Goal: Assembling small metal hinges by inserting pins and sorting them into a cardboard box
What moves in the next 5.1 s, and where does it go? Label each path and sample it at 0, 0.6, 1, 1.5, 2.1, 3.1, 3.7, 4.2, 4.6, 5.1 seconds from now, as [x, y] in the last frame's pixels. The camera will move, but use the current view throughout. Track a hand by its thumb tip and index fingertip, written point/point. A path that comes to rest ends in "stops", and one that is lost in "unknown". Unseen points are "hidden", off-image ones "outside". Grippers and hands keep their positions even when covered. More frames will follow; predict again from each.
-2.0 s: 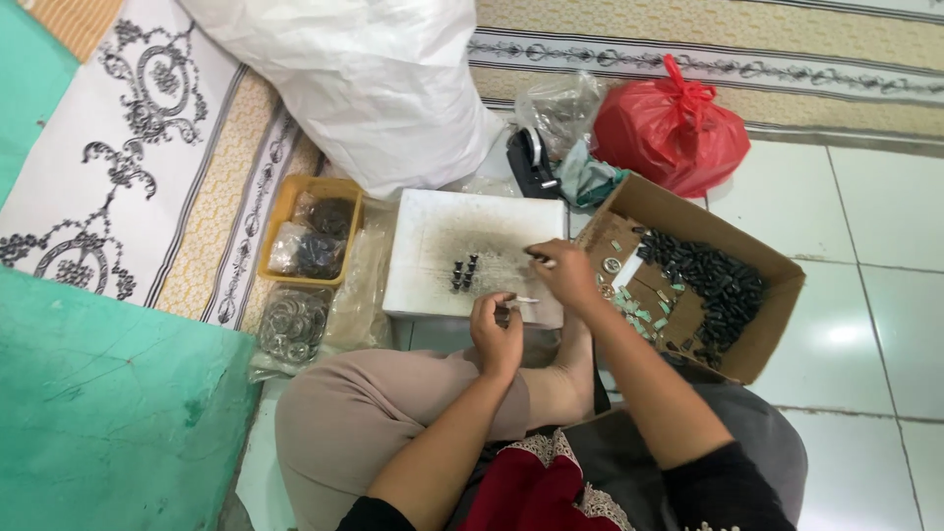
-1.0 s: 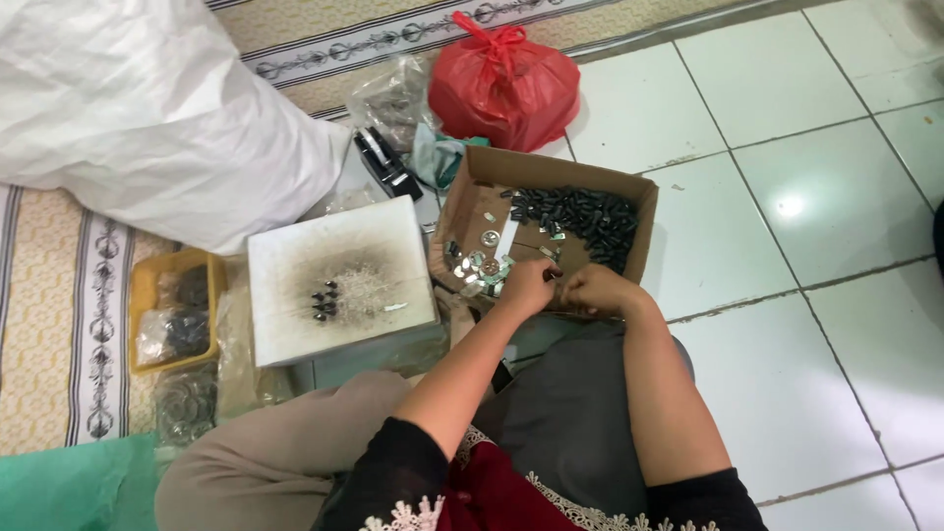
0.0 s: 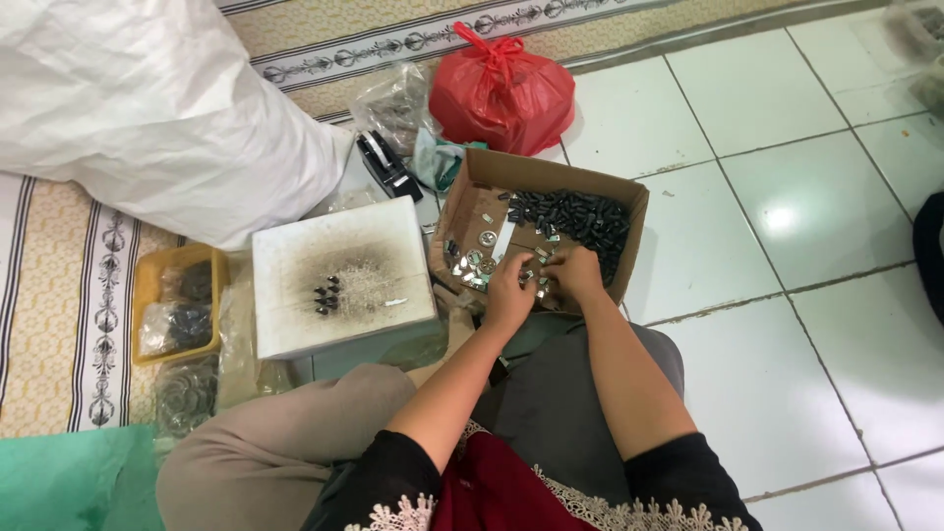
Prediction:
small black hinge piece: hidden [446, 304] [403, 318] [406, 316] [399, 308] [313, 282] stops
left hand: [529, 279]/[529, 256] [454, 308]/[445, 302] [404, 321]/[396, 318] [406, 321]/[405, 316] [397, 314]/[397, 307] [387, 315]/[375, 311] [380, 314]/[375, 310] [392, 316]/[389, 312] [475, 315]/[479, 309] [518, 301]/[520, 303]
right hand: [547, 270]/[547, 260] [461, 304]/[463, 291] [407, 320]/[410, 311] [412, 313]/[412, 307] [403, 312]/[404, 298] [319, 276]/[320, 273] [327, 273]/[323, 270] [529, 238]/[532, 228] [566, 256]/[567, 246] [555, 296]/[559, 294]

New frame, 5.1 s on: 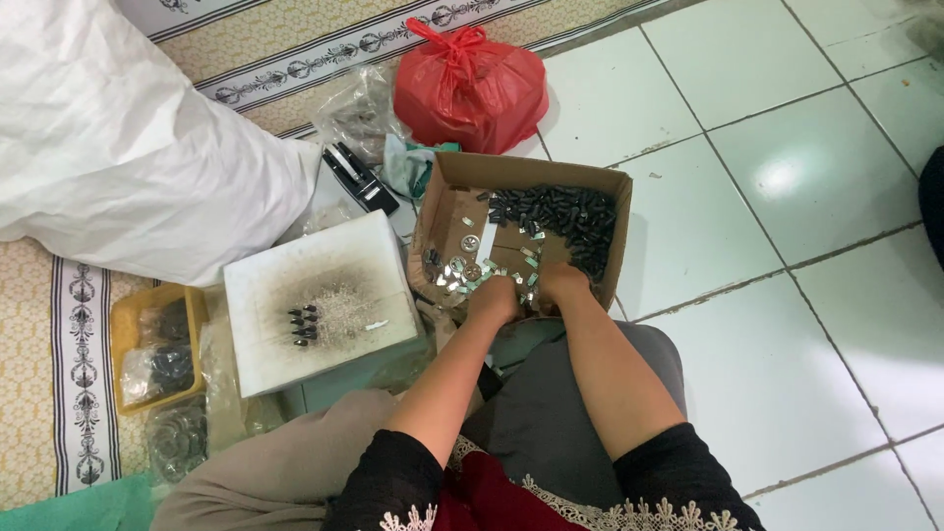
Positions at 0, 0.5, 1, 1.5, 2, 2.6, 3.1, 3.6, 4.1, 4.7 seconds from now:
small black hinge piece: hidden hidden [498, 276] [458, 308] [413, 347] [412, 349] [376, 322] [295, 291] [295, 300] [295, 300]
left hand: [507, 302]/[510, 304] [518, 304]/[513, 282] [493, 277]/[489, 271] [462, 323]/[448, 310] [409, 359]/[407, 348] [411, 356]/[410, 348] [365, 333]/[365, 324] [385, 326]/[378, 322] [376, 333]/[377, 328] [374, 329]/[373, 321]
right hand: [545, 294]/[549, 290] [525, 287]/[527, 279] [507, 278]/[511, 265] [459, 313]/[463, 304] [408, 348]/[410, 344] [407, 357]/[401, 349] [367, 331]/[370, 318] [288, 291]/[290, 287] [288, 298]/[290, 292] [341, 270]/[336, 259]

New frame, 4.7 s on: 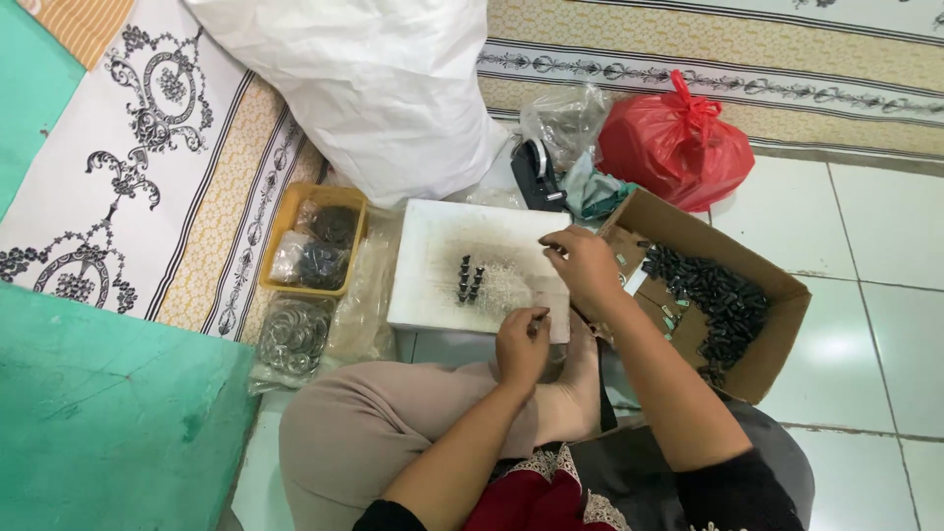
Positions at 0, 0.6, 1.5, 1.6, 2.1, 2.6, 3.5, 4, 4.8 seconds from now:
small black hinge piece: hidden hidden hidden hidden hidden [658, 321] [590, 356] [559, 358] [519, 317]
left hand: [544, 318]/[545, 311] [608, 355]/[610, 346] [654, 359]/[655, 339] [647, 359]/[651, 343] [655, 345]/[656, 333] [678, 341]/[668, 302] [579, 381]/[573, 364] [558, 366]/[553, 355] [520, 327]/[513, 314]
right hand: [546, 254]/[545, 243] [713, 344]/[710, 336] [656, 357]/[661, 351] [642, 362]/[653, 350] [651, 353]/[657, 345] [664, 325]/[667, 315] [596, 361]/[596, 359] [570, 363]/[572, 361] [528, 322]/[531, 313]

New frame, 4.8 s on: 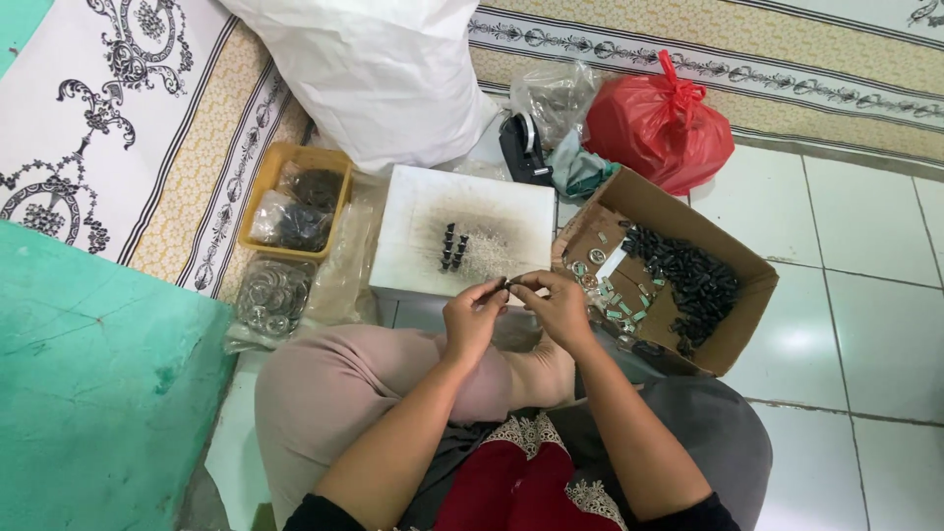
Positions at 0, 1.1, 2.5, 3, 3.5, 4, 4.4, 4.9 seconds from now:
small black hinge piece: [504, 283] [466, 224] stops
small black hinge piece: hidden hidden hidden hidden [624, 303] [635, 288] [648, 287] [609, 310]
left hand: [505, 292]/[498, 279] [504, 289]/[500, 280] [643, 315]/[651, 311] [609, 320]/[607, 320] [617, 308]/[622, 297] [637, 295]/[639, 282] [646, 286]/[655, 279] [602, 316]/[604, 308]
right hand: [513, 287]/[516, 280] [471, 226]/[471, 219] [658, 352]/[638, 350] [629, 340]/[628, 329] [629, 313]/[628, 304] [637, 290]/[642, 285] [645, 286]/[641, 290] [608, 316]/[610, 311]

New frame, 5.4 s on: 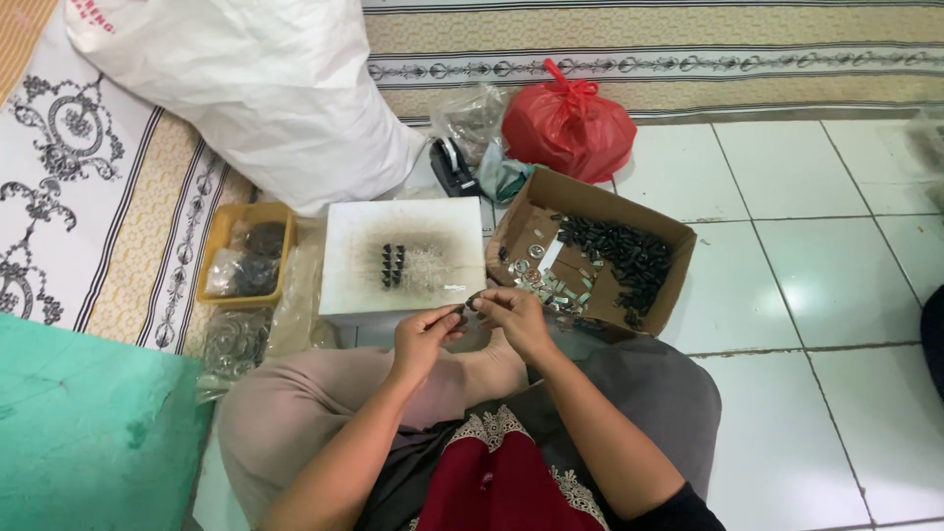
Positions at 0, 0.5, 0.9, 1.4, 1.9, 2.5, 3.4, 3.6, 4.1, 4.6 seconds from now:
small black hinge piece: [469, 304] [439, 298] [424, 295] [414, 278] stops
left hand: [456, 316]/[457, 307] [434, 305]/[435, 297] [422, 301]/[422, 291] [414, 297]/[406, 291] [414, 296]/[411, 294] [426, 301]/[423, 308] [560, 289]/[566, 283] [552, 306]/[550, 303] [557, 290]/[555, 272] [545, 289]/[535, 278]
right hand: [474, 303]/[477, 299] [443, 295]/[444, 293] [432, 291]/[429, 289] [417, 278]/[421, 271] [405, 277]/[411, 268] [482, 265]/[484, 254] [579, 298]/[579, 296] [577, 303]/[577, 302] [569, 290]/[563, 277] [543, 283]/[544, 276]

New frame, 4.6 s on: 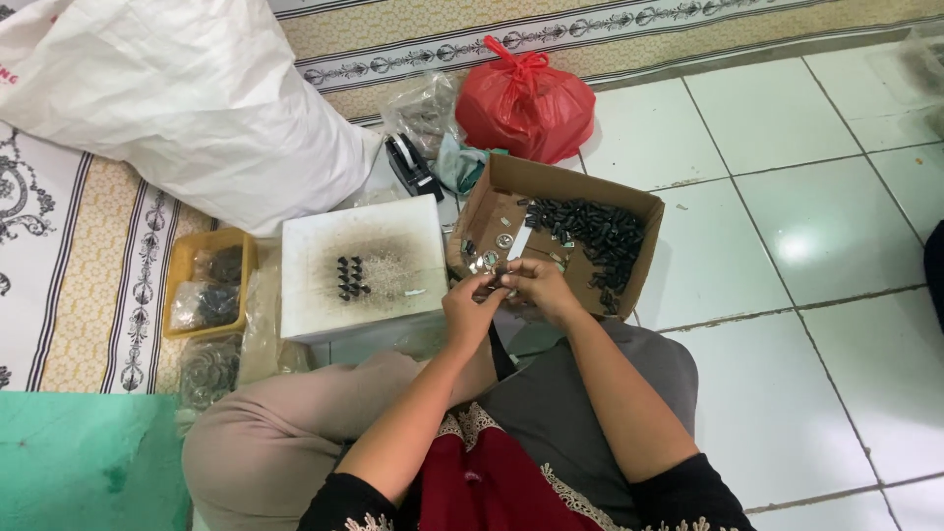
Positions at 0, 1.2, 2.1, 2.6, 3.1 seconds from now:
small black hinge piece: [497, 277] [517, 259] [501, 261] [425, 299] [416, 301]
left hand: [503, 286]/[492, 276] [523, 262]/[523, 255] [507, 267]/[500, 259] [422, 304]/[418, 296] [413, 312]/[410, 302]
right hand: [501, 280]/[503, 271] [580, 243]/[580, 235] [575, 237]/[574, 238] [514, 233]/[518, 231] [416, 299]/[421, 303]

